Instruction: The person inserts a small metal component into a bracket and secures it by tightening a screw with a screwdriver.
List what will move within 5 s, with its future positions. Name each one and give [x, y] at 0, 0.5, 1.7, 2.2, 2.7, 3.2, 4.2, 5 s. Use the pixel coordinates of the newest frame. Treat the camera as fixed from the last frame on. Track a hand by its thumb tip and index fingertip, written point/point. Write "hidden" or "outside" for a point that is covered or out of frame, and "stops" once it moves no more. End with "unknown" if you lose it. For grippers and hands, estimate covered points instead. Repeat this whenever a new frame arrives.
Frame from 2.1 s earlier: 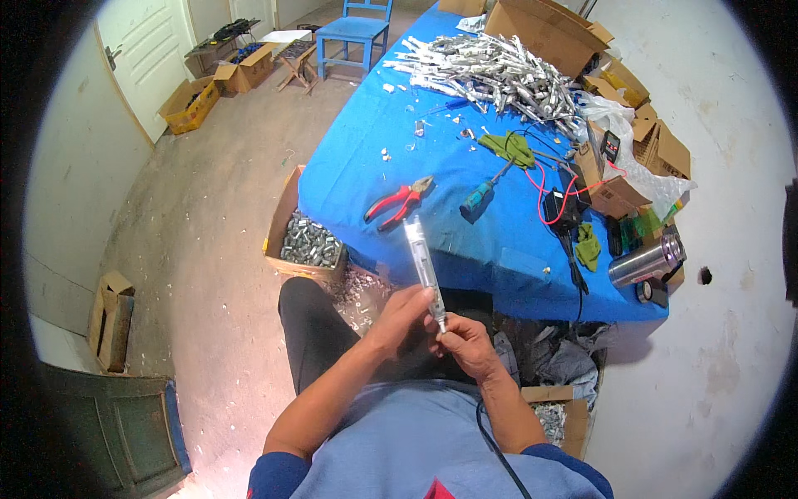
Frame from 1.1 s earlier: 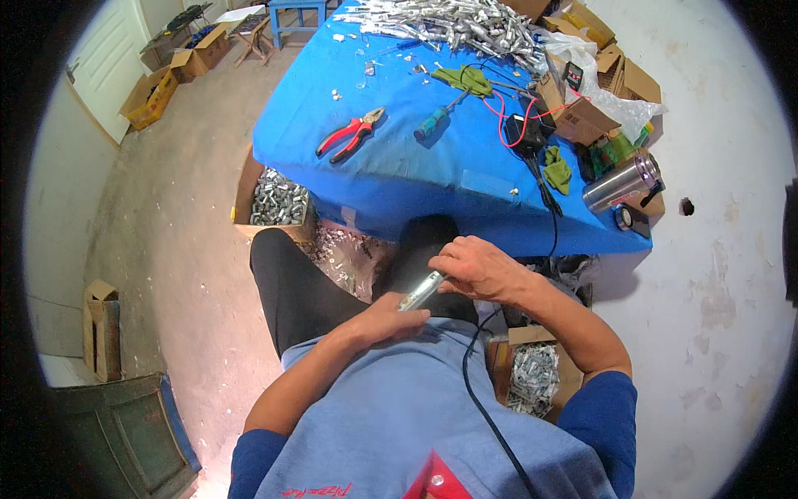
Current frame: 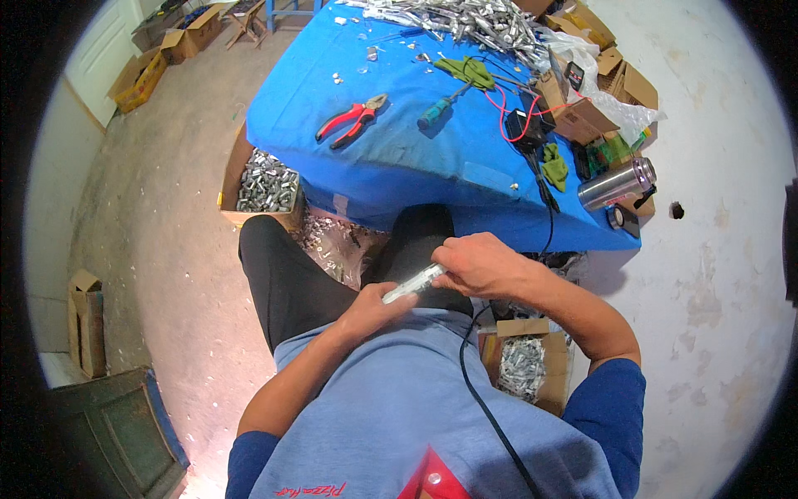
silver metal bracket with motor and shaft: [413, 286] [396, 283] [349, 263] [374, 276] [392, 286] [391, 288] [387, 280] [385, 284]
left hand: [417, 298]/[406, 308] [396, 294]/[381, 292] [356, 269]/[358, 284] [385, 288]/[379, 298] [401, 299]/[391, 300] [401, 301]/[388, 299] [389, 286]/[387, 305] [376, 279]/[391, 304]
right hand: [439, 284]/[445, 265] [419, 283]/[432, 268] [419, 267]/[429, 259] [550, 347]/[556, 349] [420, 288]/[423, 272] [405, 282]/[408, 274] [403, 286]/[406, 284] [400, 286]/[395, 275]

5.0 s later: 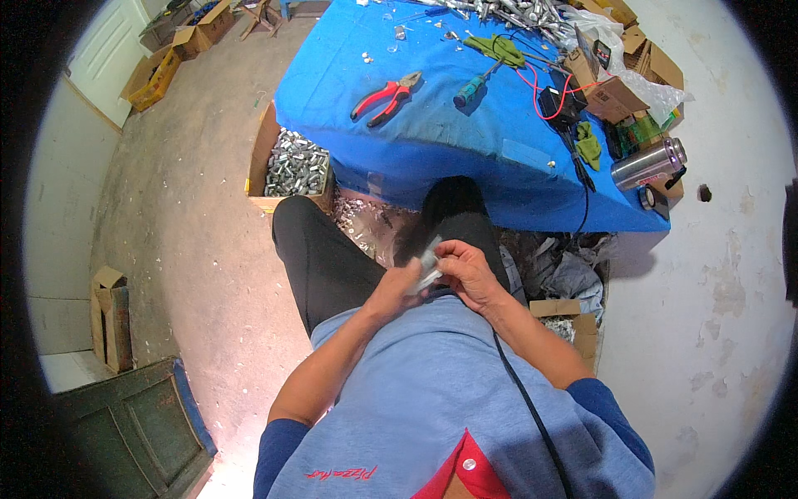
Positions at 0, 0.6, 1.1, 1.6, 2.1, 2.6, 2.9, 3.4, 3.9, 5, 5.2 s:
silver metal bracket with motor and shaft: [425, 263] [407, 263] [406, 265] [403, 260] [395, 257] [415, 257] [420, 263] [419, 248] [430, 183] [430, 139] [431, 138]
teal-handled screwdriver: [481, 79] [481, 79] [481, 79] [481, 79] [481, 79] [481, 79] [481, 79] [481, 79] [483, 79] [503, 186] [497, 186]
small white plastic strip: [426, 281] [415, 287] [413, 295] [416, 287] [555, 315] hidden hidden hidden hidden hidden hidden
left hand: [416, 258]/[430, 284] [396, 254]/[430, 268] [402, 264]/[429, 275] [387, 245]/[421, 283] [377, 241]/[397, 289] [400, 244]/[414, 292] [407, 249]/[428, 289] [400, 238]/[421, 277] [409, 184]/[427, 222] [417, 135]/[430, 160] [417, 134]/[428, 161]
right hand: [440, 265]/[435, 253] [426, 273]/[419, 251] [426, 282]/[415, 261] [435, 275]/[426, 256] [563, 314]/[565, 304] [510, 270]/[509, 258] [441, 231]/[433, 226] [429, 213]/[428, 218] [467, 102]/[476, 96] [526, 208]/[521, 189] [519, 210]/[515, 189]

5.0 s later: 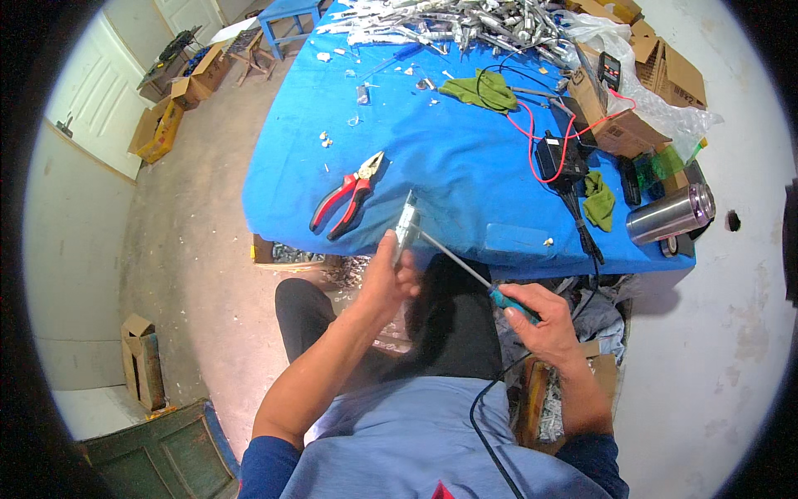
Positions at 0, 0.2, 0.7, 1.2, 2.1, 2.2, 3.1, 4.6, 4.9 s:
left hand: [389, 229]/[406, 257] [388, 228]/[403, 259] [389, 228]/[403, 261] [390, 227]/[402, 262] [390, 224]/[404, 266] [390, 225]/[407, 267] [396, 223]/[398, 266] stops
right hand: [509, 312]/[505, 289] [502, 313]/[498, 291] [510, 318]/[502, 299] [513, 311]/[506, 287] [516, 315]/[501, 288] [519, 312]/[503, 285] [514, 309]/[505, 283] [514, 296]/[505, 273] [520, 298]/[511, 276]

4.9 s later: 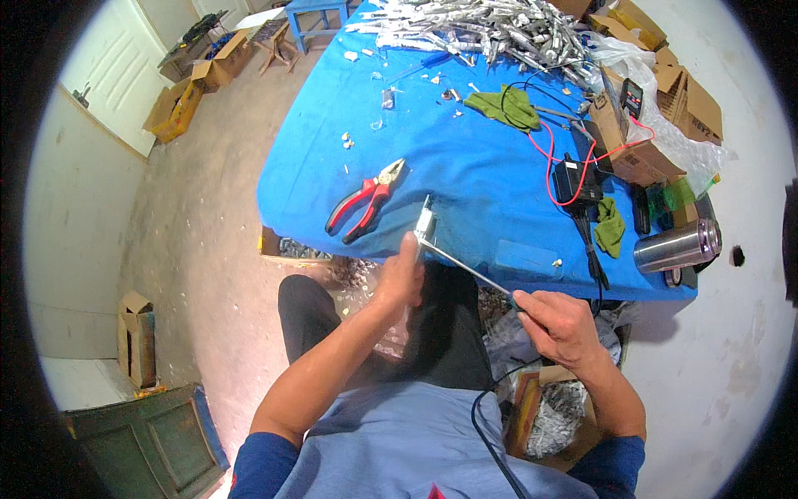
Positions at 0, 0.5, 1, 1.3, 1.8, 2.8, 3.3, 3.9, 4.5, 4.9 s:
left hand: [409, 231]/[407, 274] [402, 231]/[410, 272] [401, 230]/[407, 272] [406, 231]/[416, 275] [403, 229]/[419, 273] [417, 232]/[413, 273] [413, 232]/[411, 274] [411, 230]/[409, 274] [421, 236]/[410, 271] [425, 237]/[416, 268]
right hand: [525, 316]/[519, 294] [519, 320]/[514, 298] [510, 328]/[504, 303] [516, 330]/[510, 304] [506, 328]/[503, 303] [528, 326]/[522, 304] [525, 328]/[521, 306] [525, 324]/[520, 304] [524, 326]/[518, 303] [513, 327]/[508, 303]

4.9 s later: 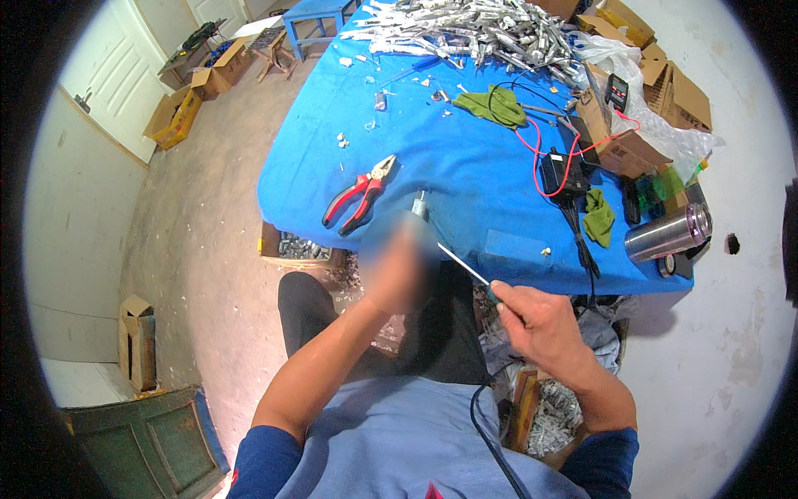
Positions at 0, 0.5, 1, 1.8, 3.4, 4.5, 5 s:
teal-handled screwdriver: [486, 284] [485, 286] [497, 283] [495, 287] [480, 278] [502, 288] [500, 283]
right hand: [503, 312]/[496, 287] [502, 314]/[495, 289] [517, 308]/[511, 288] [516, 310]/[508, 291] [499, 300]/[491, 279] [521, 317]/[514, 292] [518, 312]/[510, 288]

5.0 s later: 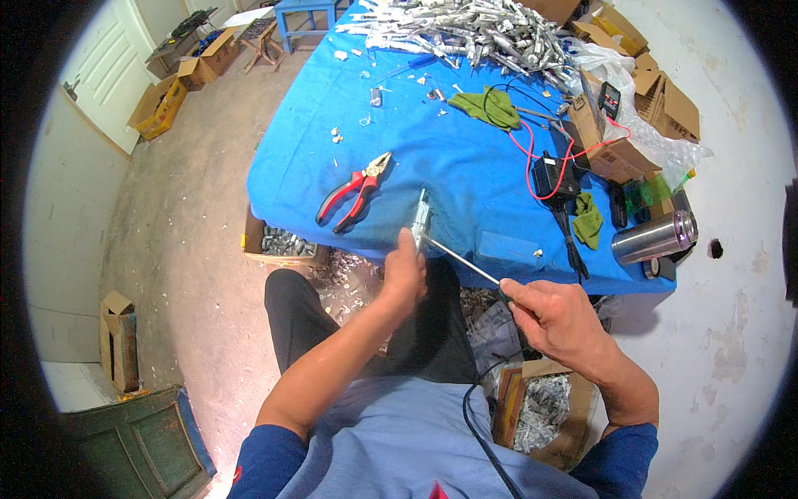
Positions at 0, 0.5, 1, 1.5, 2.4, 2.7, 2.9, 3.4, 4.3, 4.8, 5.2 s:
teal-handled screwdriver: [497, 283] [498, 284] [497, 284] [488, 284] [474, 288] [471, 291] [470, 295] [471, 291] [465, 288] stops
left hand: [403, 225]/[416, 263] [401, 222]/[409, 260] [404, 222]/[415, 260] [397, 219]/[407, 259] stops
right hand: [515, 311]/[507, 288] [513, 307]/[505, 286] [511, 305]/[503, 285] [500, 306]/[495, 285] [483, 318]/[481, 290] [487, 314]/[478, 291] [490, 318]/[478, 294] [484, 323]/[479, 293] [482, 311]/[474, 288] stops

